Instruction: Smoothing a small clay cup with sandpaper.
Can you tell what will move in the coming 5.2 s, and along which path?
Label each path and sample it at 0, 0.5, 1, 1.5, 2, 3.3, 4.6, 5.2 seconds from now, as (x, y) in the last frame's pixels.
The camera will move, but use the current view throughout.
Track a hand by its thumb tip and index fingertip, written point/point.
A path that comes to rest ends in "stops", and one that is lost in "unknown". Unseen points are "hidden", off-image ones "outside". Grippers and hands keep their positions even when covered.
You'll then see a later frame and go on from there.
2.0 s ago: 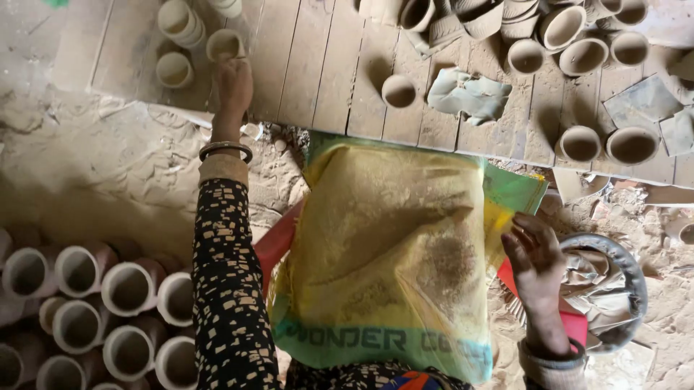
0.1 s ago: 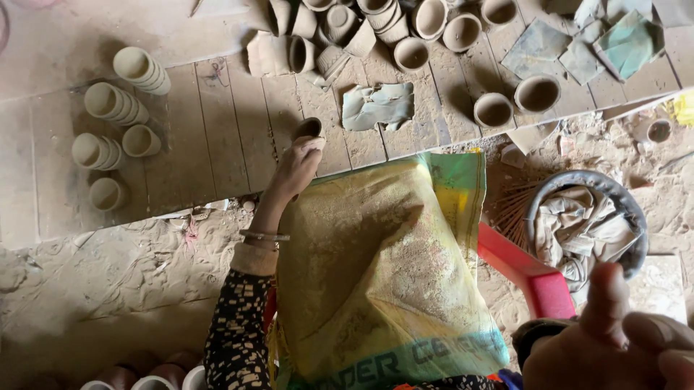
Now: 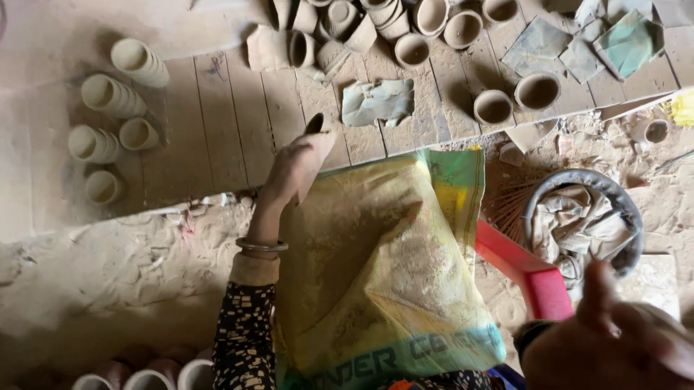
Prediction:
small ribbed clay cup: (318, 127) (433, 253) (436, 231) (413, 250) (418, 262) (410, 302) (480, 283) (445, 271)
folded piece of sandpaper: (314, 160) (383, 265) (358, 283) (382, 301) (359, 310) (376, 311) (359, 292) (416, 282)
left hand: (308, 143)/(315, 144) (361, 234)/(380, 230) (334, 277)/(355, 237) (362, 286)/(382, 244) (333, 315)/(358, 255) (378, 312)/(396, 253) (349, 306)/(357, 268) (452, 315)/(452, 296)
right hand: (554, 367)/(572, 254) (469, 258)/(434, 239) (451, 238)/(433, 225) (449, 265)/(440, 257) (439, 293)/(431, 271) (418, 309)/(428, 313) (490, 253)/(452, 279) (455, 268)/(438, 262)

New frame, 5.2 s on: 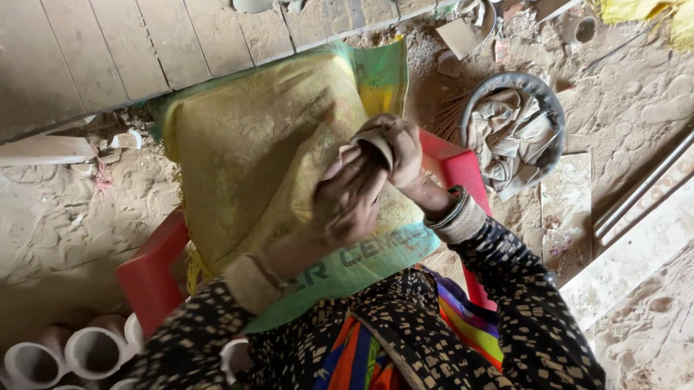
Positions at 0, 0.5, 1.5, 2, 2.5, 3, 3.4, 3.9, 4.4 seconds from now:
small ribbed clay cup: (375, 147) (384, 146) (384, 135) (366, 145) (398, 140) (371, 150) (372, 143) (371, 152) (371, 155)
folded piece of sandpaper: (345, 158) (327, 147) (368, 148) (330, 158) (300, 159) (330, 168) (338, 171) (307, 159) (358, 171)
left hand: (382, 185)/(382, 169) (363, 178)/(374, 148) (382, 169)/(388, 160) (371, 179)/(377, 160) (300, 160)/(305, 130) (374, 182)/(375, 162) (380, 173)/(383, 155) (351, 169)/(360, 158) (374, 188)/(372, 173)
right hand: (381, 133)/(365, 132) (393, 118)/(379, 120) (400, 114)/(373, 118) (367, 130)/(360, 127) (406, 100)/(373, 124) (383, 122)/(356, 133) (377, 129)/(373, 121) (377, 135)/(361, 135) (364, 153)/(374, 140)

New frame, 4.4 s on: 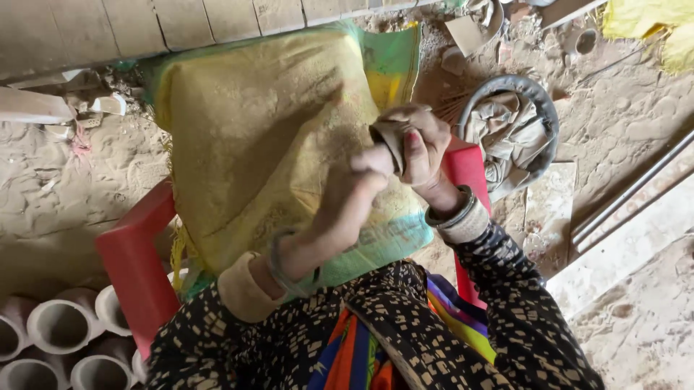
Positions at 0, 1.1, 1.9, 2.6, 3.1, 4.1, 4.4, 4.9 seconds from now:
small ribbed clay cup: (389, 144) (375, 160) (378, 157) (386, 140) (390, 136) (390, 142) (393, 145) (386, 160)
folded piece of sandpaper: (372, 160) (333, 174) (338, 167) (353, 165) (378, 160) (305, 169) (327, 159) (355, 179)
left hand: (387, 179)/(386, 163) (385, 188)/(391, 175) (381, 174)/(388, 168) (396, 173)/(400, 165) (394, 170)/(395, 171) (306, 190)/(312, 176) (367, 193)/(380, 162) (401, 240)/(429, 196)
right hand: (383, 142)/(393, 129) (372, 132)/(357, 140) (380, 131)/(367, 134) (393, 122)/(372, 123) (404, 112)/(383, 116) (412, 108)/(371, 116) (414, 111)/(374, 115) (382, 160)/(357, 150)

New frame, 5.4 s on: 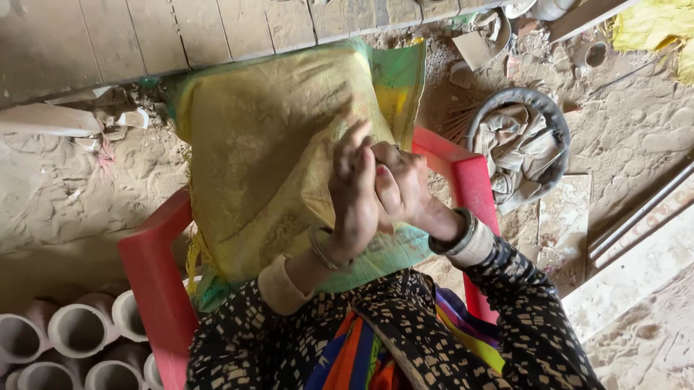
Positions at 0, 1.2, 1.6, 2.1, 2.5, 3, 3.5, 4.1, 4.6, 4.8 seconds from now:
small ribbed clay cup: (380, 184) (372, 184) (367, 186) (360, 188) (355, 196) (365, 128) (397, 111) (404, 154) (381, 166) (389, 161)
folded piece of sandpaper: (367, 173) (362, 174) (345, 183) (347, 160) (358, 154) (307, 131) (295, 128) (290, 153) (336, 167) (373, 179)
left hand: (363, 149)/(366, 120) (361, 136)/(368, 112) (360, 137)/(362, 99) (364, 131)/(369, 108) (359, 123)/(373, 113) (240, 98)/(248, 76) (284, 134)/(290, 87) (278, 162)/(276, 123) (383, 194)/(386, 171) (387, 189)/(391, 180)
right hand: (365, 178)/(375, 167) (369, 159)/(369, 165) (365, 172)/(355, 166) (362, 177)/(362, 158) (361, 176)/(354, 175) (399, 123)/(387, 103) (408, 128)/(397, 111) (411, 116)/(378, 149) (393, 143)/(371, 146) (406, 148)/(387, 142)

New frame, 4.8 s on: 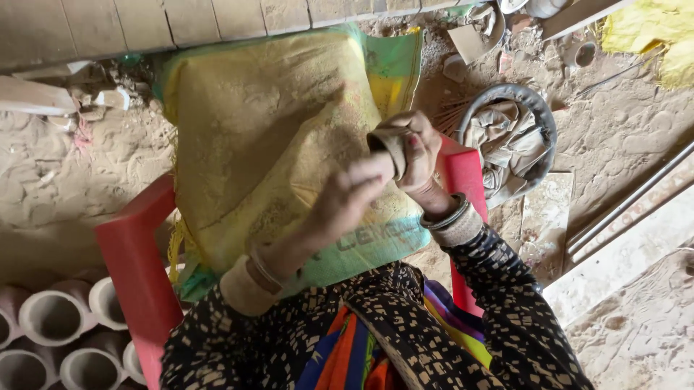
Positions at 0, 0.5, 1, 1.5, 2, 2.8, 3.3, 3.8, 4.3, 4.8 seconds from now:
small ribbed clay cup: (389, 151) (400, 134) (411, 141) (396, 152) (383, 129) (410, 140) (398, 153) (399, 152) (393, 152) (386, 148)
folded piece of sandpaper: (371, 168) (378, 159) (374, 157) (351, 165) (332, 137) (295, 139) (331, 152) (348, 168) (343, 167) (340, 165)
left hand: (385, 179)/(389, 170) (397, 171)/(402, 154) (399, 174)/(408, 148) (391, 163)/(395, 156) (383, 160)/(391, 144) (305, 149)/(305, 127) (357, 185)/(361, 159) (400, 194)/(407, 160) (394, 187)/(405, 157) (388, 181)/(397, 154)
right hand: (408, 137)/(389, 130) (408, 123)/(395, 116) (415, 120)/(398, 116) (399, 127)/(387, 123) (406, 103)/(379, 122) (410, 100)/(381, 139) (408, 114)/(372, 139) (382, 150)/(377, 143) (385, 148)/(383, 135) (383, 141)/(384, 127)

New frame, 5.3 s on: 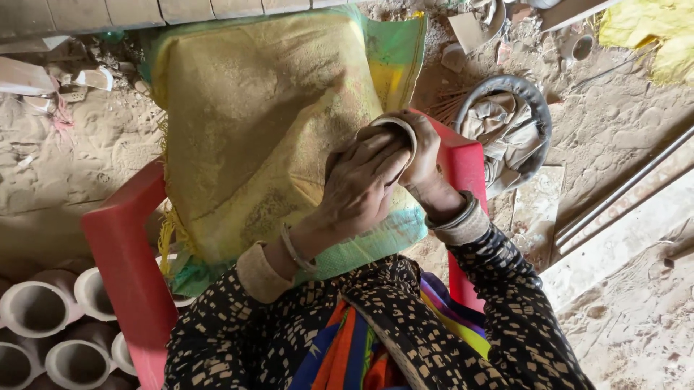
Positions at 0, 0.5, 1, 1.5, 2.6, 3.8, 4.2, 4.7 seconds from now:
small ribbed clay cup: (394, 138) (427, 155) (375, 112) (349, 131) (351, 159) (340, 173) (378, 169) hidden
folded piece of sandpaper: (345, 158) (325, 125) (317, 147) (314, 138) (325, 131) (332, 136) (310, 135) (330, 149)
left hand: (394, 176)/(406, 151) (326, 167)/(346, 142) (312, 142)/(315, 107) (320, 140)/(323, 104) (359, 157)/(363, 111) (325, 131)/(351, 107) (367, 157)/(350, 108) (386, 179)/(382, 132)
right hand: (383, 137)/(387, 120) (419, 114)/(397, 152) (413, 99)/(368, 85) (375, 145)/(365, 137) (355, 173)/(347, 162) (354, 197)/(347, 181) (363, 179)/(360, 175) (376, 175)/(368, 165)

